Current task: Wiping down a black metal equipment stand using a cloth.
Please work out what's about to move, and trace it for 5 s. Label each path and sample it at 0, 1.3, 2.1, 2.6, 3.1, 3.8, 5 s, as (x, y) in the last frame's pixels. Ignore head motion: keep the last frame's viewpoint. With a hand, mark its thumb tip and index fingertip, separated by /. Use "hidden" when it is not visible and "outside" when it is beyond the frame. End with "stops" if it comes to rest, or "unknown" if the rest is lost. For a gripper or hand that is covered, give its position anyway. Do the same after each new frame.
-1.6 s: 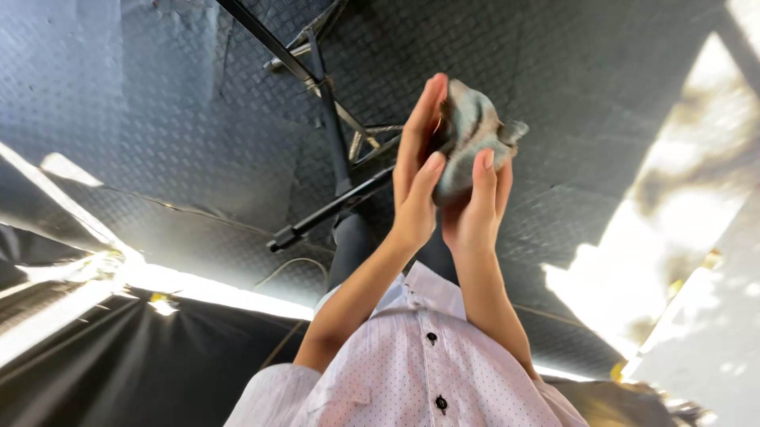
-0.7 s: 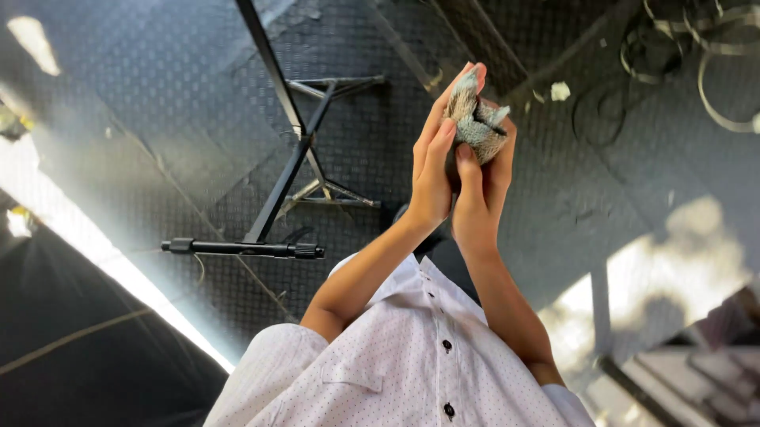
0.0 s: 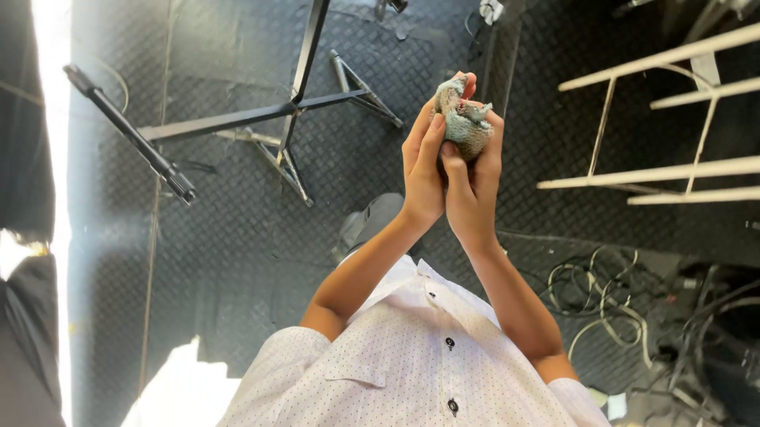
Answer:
blue-grey cloth: (463, 116) outside outside outside outside outside outside
left hand: (437, 122)/(457, 88) outside outside outside outside outside outside
right hand: (452, 148)/(463, 112) outside outside outside outside outside (374, 19)/outside

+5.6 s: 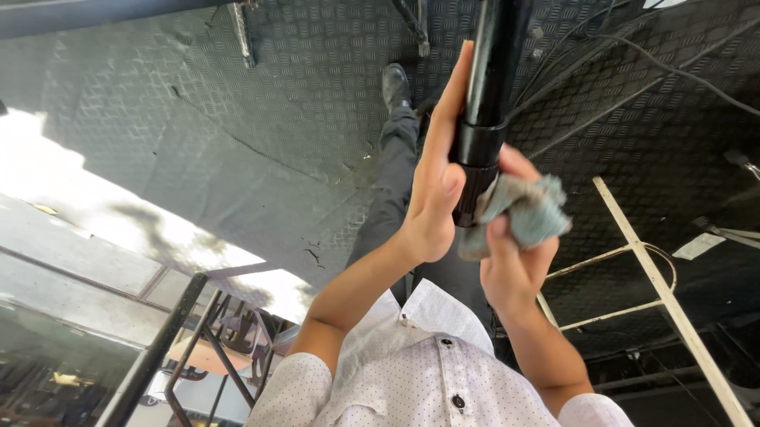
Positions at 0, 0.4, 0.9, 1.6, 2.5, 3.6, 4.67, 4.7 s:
blue-grey cloth: (520, 213) (600, 151) (531, 134) (566, 127) (608, 112) (627, 140) (559, 145) (556, 150)
black slotted stand bracket: hidden (513, 136) (575, 140) (566, 137) (573, 121) (581, 124) (601, 103) (602, 109)
left hand: (447, 177)/(458, 69) (445, 118)/(520, 102) (544, 103)/(600, 94) (509, 74)/(633, 73) (556, 33)/(697, 47) (604, 28)/(754, 83) (656, 13)/outside (664, 19)/outside
right hand: (505, 215)/(514, 160) (594, 164)/(658, 106) (514, 155)/(540, 123) (526, 153)/(553, 121) (572, 143)/(604, 103) (591, 168)/(622, 144) (554, 171)/(578, 139) (541, 183)/(560, 154)

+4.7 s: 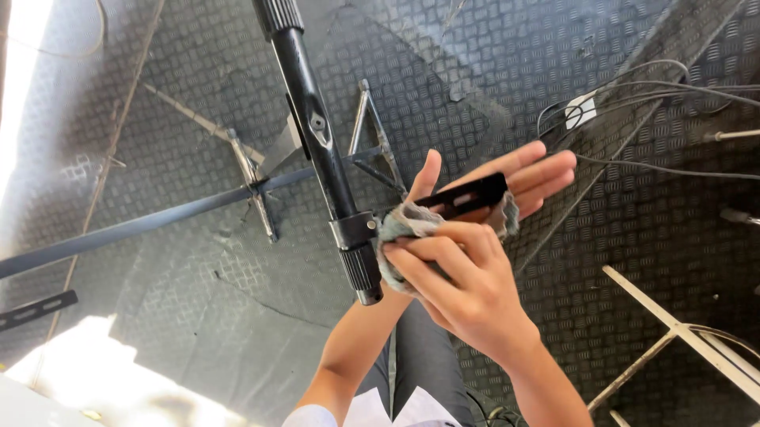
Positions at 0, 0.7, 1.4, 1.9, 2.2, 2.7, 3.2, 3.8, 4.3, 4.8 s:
blue-grey cloth: (410, 237) (460, 193) (488, 272) (418, 276) (417, 270) (355, 265) (211, 238) (288, 253) (224, 277) (115, 284)
black slotted stand bracket: (442, 205) (418, 205) (409, 189) (409, 189) (464, 204) (310, 230) (312, 230) (262, 241) (258, 241) (229, 223)
left hand: (423, 150)/(541, 147) (423, 157)/(516, 144) (407, 209)/(443, 189) (384, 218)/(391, 195) (326, 233)/(316, 205) (246, 233)/(300, 190) (179, 246)/(271, 219) (149, 247)/(280, 211) (156, 268)/(275, 227) (134, 276)/(190, 233)
right hand: (420, 265)/(403, 238) (446, 217)/(451, 188) (486, 249)/(487, 239) (402, 248)/(401, 210) (398, 251)/(411, 218) (336, 259)/(337, 236) (219, 260)/(205, 240) (289, 244)/(292, 245) (223, 305)/(212, 280) (101, 338)/(105, 281)

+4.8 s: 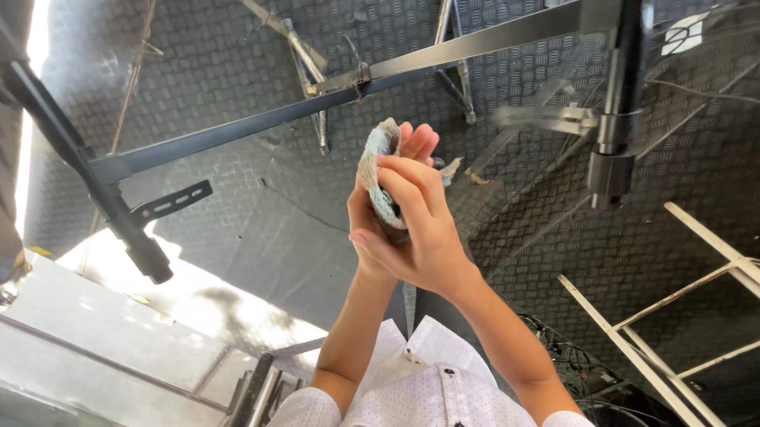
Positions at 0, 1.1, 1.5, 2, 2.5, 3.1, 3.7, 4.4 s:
blue-grey cloth: (382, 176) outside outside (604, 20) outside (456, 20) (373, 55) (372, 96)
left hand: (360, 170)/(405, 130) (496, 16)/outside (450, 24)/outside (441, 26)/outside (455, 36)/outside (374, 45)/(389, 22) (338, 80)/(349, 52) (349, 92)/(350, 68)
right hand: (364, 227)/(380, 171) outside (501, 33)/outside (605, 38)/outside (520, 19)/outside (430, 45)/(430, 21) (363, 79)/(361, 60) (375, 116)/(361, 96)

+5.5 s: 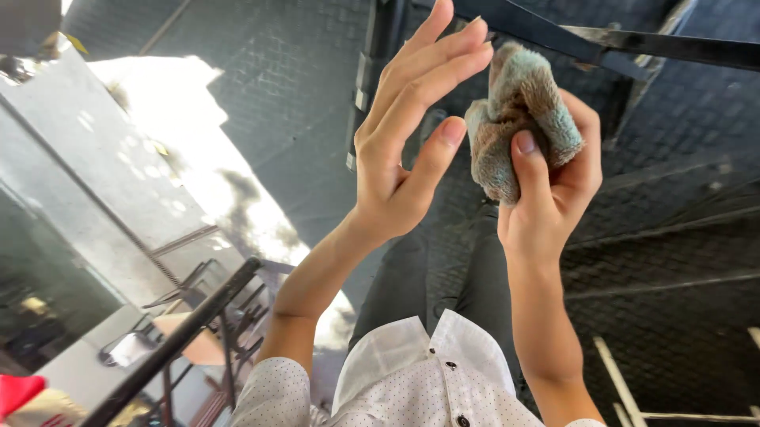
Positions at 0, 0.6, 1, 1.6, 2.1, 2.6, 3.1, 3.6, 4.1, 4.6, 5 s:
blue-grey cloth: (519, 122) outside outside outside outside outside outside (562, 2) (575, 27) (563, 31) (594, 84)
left hand: (454, 119)/(472, 66) outside outside outside outside (403, 40)/outside (482, 54)/outside (561, 43)/outside (621, 60)/(630, 29) (600, 55)/(613, 30) (589, 85)/(607, 58)
right hand: (522, 136)/(538, 108) outside outside outside outside outside (471, 6)/outside (539, 12)/outside (557, 53)/(570, 47) (559, 53)/(569, 48) (599, 105)/(588, 96)

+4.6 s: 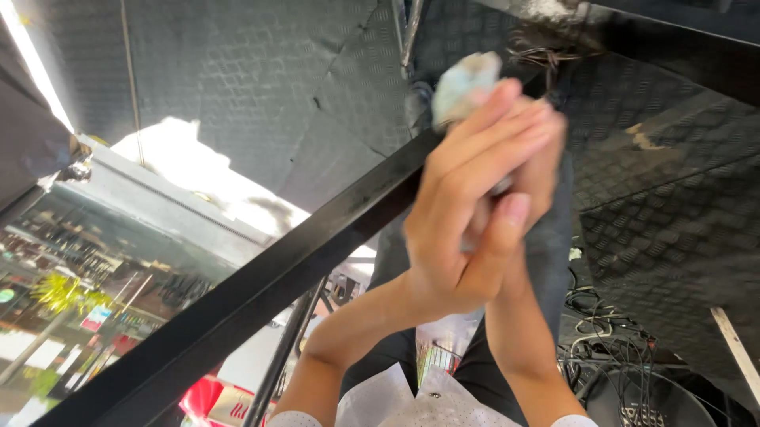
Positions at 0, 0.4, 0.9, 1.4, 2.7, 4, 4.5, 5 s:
blue-grey cloth: (465, 93) (512, 268) (530, 241) (569, 241) (555, 74) outside outside outside
left hand: (520, 188)/(533, 140) (485, 309)/(494, 280) (508, 258)/(527, 221) (549, 265)/(568, 255) (561, 124)/(556, 103) (695, 16)/outside outside outside
right hand: (467, 143)/(490, 118) (547, 270)/(527, 243) (529, 236)/(527, 225) (574, 226)/(584, 209) (530, 88)/(557, 64) outside outside outside

